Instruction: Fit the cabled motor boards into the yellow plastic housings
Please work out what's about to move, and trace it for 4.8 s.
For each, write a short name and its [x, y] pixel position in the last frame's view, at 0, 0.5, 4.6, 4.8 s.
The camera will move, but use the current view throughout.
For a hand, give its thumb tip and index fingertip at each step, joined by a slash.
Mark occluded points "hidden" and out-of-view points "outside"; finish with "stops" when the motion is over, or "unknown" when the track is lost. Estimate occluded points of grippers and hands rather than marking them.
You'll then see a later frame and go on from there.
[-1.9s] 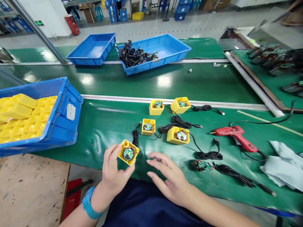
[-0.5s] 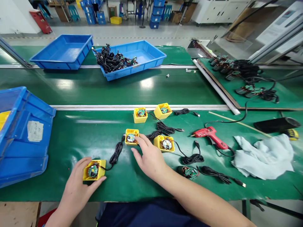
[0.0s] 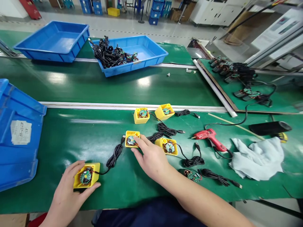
right hand: [134, 148]/[133, 138] [134, 150]/[131, 137] [126, 148]/[128, 141] [129, 148]/[128, 140]

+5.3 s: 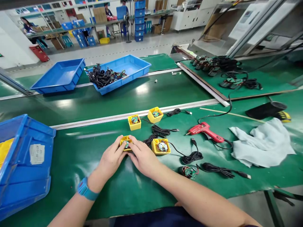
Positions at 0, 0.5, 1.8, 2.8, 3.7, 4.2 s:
yellow housing with cabled motor board: [126, 144] [126, 143] [136, 165] [135, 165] [116, 188] [110, 195]
left hand: [124, 151]/[127, 141] [125, 150]/[127, 142] [140, 177]/[135, 165] [134, 174]/[136, 165] [120, 195]/[111, 177] [113, 205]/[105, 182]
right hand: [130, 153]/[125, 145] [130, 153]/[126, 144] [143, 187]/[141, 171] [139, 183]/[136, 167] [140, 176]/[134, 162] [134, 179]/[127, 164]

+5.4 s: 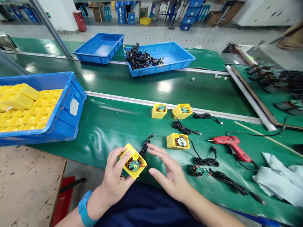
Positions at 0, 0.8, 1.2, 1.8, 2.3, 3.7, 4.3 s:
yellow housing with cabled motor board: [133, 162] [143, 168] [144, 170] [143, 174] [142, 176] [127, 151] [125, 150]
left hand: [131, 166]/[130, 154] [137, 176]/[139, 154] [140, 177]/[142, 156] [139, 178]/[140, 157] [139, 176]/[141, 159] [128, 160]/[118, 148] [127, 158]/[127, 150]
right hand: [149, 168]/[147, 152] [145, 179]/[142, 155] [147, 181]/[141, 155] [146, 183]/[140, 158] [145, 182]/[140, 159] [130, 163]/[128, 151] [129, 157]/[127, 151]

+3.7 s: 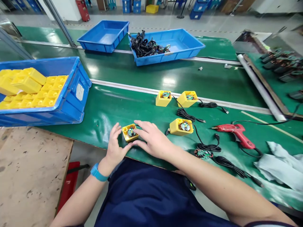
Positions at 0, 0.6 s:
left hand: [131, 142]/[122, 129] [130, 139]/[131, 132]

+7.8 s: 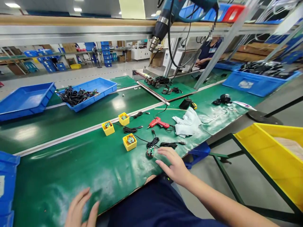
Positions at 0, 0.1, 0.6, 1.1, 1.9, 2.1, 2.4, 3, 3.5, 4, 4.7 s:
yellow housing with cabled motor board: [130, 142] [130, 142] [133, 139] [132, 139] [127, 145] [122, 151] [108, 157] stops
yellow housing with cabled motor board: [124, 119] [124, 119] [124, 119] [124, 119] [124, 119] [124, 119] [124, 119] [124, 119] [124, 121] [126, 124] [126, 126]
bare motor board with black cable: [150, 153] [150, 153] [150, 153] [152, 152] [163, 132] [157, 121] [130, 138] [130, 141] stops
left hand: [95, 201]/[91, 192] [115, 177]/[113, 167] [133, 146]/[135, 138] [133, 145]/[134, 140] [127, 151]/[129, 144] [121, 157]/[123, 151] [106, 163]/[108, 157] [110, 162]/[105, 152] [110, 161]/[104, 153] [110, 163]/[103, 153] [111, 165]/[103, 153]
right hand: [158, 160]/[157, 155] [160, 157]/[159, 147] [154, 161]/[149, 146] [152, 159]/[151, 149] [162, 136]/[159, 130] [155, 123]/[153, 122] [128, 143]/[131, 139] [122, 123]/[123, 117] [124, 125]/[125, 119] [127, 123]/[127, 121] [127, 123]/[127, 124]

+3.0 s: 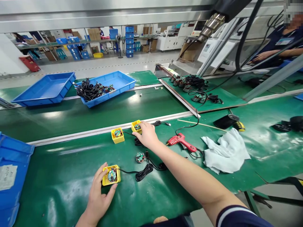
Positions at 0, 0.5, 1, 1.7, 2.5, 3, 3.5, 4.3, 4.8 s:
yellow housing with cabled motor board: [111, 175] [111, 175] [111, 175] [111, 176] [110, 176] [111, 176] [102, 164] [104, 169] [104, 169]
yellow housing with cabled motor board: [137, 127] [136, 129] [138, 134] [138, 136] [138, 137] [137, 137] [138, 133] [139, 202] [129, 208]
left hand: [112, 181]/[108, 170] [112, 180]/[107, 169] [112, 183]/[106, 170] [113, 187]/[106, 171] [114, 188]/[106, 171] [116, 187]/[105, 170] [107, 168]/[93, 157] outside/[116, 190] [136, 217]/[124, 196]
right hand: [133, 132]/[136, 125] [135, 135]/[137, 127] [139, 135]/[140, 132] [139, 134]/[140, 134] [141, 134]/[140, 135] [141, 135]/[138, 134] [137, 140]/[135, 127] outside/[132, 192] [135, 202]/[132, 202]

